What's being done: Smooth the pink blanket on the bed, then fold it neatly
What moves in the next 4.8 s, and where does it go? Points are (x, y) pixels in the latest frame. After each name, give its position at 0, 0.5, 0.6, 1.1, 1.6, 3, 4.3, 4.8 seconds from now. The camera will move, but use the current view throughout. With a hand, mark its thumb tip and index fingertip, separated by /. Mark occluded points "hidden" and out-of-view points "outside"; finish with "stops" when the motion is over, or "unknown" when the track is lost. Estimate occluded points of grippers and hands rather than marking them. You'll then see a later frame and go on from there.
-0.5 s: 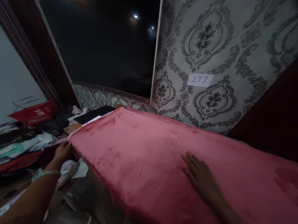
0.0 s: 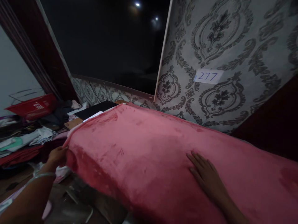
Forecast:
pink plush blanket: (179, 159) (177, 161) (176, 162) (173, 156) stops
left hand: (67, 147)/(66, 150) (73, 138)/(67, 136) (88, 130)/(85, 124) (161, 135)/(160, 128) (149, 117)/(144, 113) (147, 109)/(143, 107) (195, 144)/(190, 134) (193, 142)/(188, 133)
right hand: (191, 167)/(186, 155) (190, 165)/(186, 154) (189, 165)/(186, 153) (201, 158)/(199, 148) (200, 159)/(198, 149) (201, 159)/(200, 148) (234, 156)/(241, 147) (210, 153)/(215, 144)

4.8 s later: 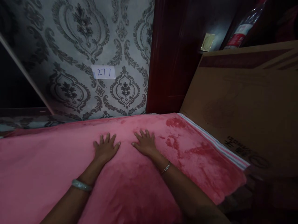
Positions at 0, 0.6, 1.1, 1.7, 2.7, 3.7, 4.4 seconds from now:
left hand: (119, 143)/(114, 135) (118, 142)/(115, 134) (117, 144)/(114, 135) (105, 146)/(104, 137) (107, 137)/(103, 131) (113, 138)/(110, 132) (112, 137)/(109, 131)
right hand: (131, 143)/(135, 133) (179, 134)/(181, 130) (139, 142)/(142, 133) unknown

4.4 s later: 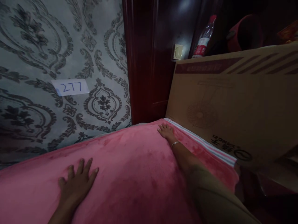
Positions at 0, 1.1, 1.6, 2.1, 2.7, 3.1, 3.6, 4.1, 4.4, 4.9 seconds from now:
left hand: (93, 168)/(89, 159) (91, 177)/(87, 165) (100, 214)/(98, 188) (84, 211)/(79, 192) (70, 196)/(62, 179) (80, 190)/(74, 178) (80, 188)/(75, 175) stops
right hand: (158, 129)/(159, 125) (199, 162)/(197, 153) (134, 188)/(132, 166) (123, 195)/(123, 174) (123, 195)/(123, 175) (127, 184)/(126, 168) (135, 161)/(137, 148) stops

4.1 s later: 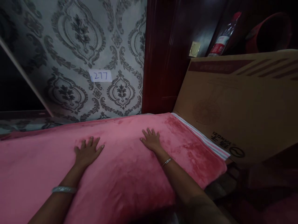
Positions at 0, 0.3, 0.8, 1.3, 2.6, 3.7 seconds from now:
left hand: (102, 146)/(98, 139) (102, 146)/(98, 138) (102, 146)/(98, 139) (103, 148)/(99, 140) (40, 157)/(40, 150) (98, 149)/(96, 140)

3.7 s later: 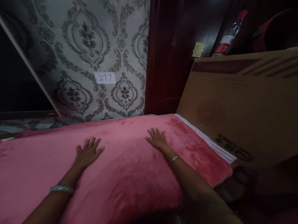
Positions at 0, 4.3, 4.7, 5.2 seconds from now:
left hand: (101, 148)/(99, 140) (100, 145)/(99, 138) (101, 147)/(100, 139) (121, 137)/(120, 129)
right hand: (146, 137)/(148, 130) (152, 138)/(154, 128) (138, 138)/(139, 131) (130, 132)/(130, 126)

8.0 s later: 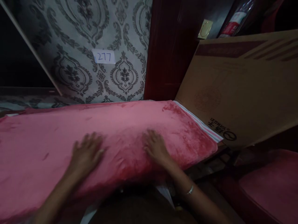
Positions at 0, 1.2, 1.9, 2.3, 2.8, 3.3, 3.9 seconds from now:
left hand: (100, 149)/(99, 138) (109, 148)/(109, 136) unknown
right hand: (145, 146)/(144, 134) (140, 142)/(139, 130) (173, 124)/(173, 120) (142, 121)/(142, 113) (144, 116)/(145, 112) (158, 113)/(159, 110) (131, 124)/(132, 118)

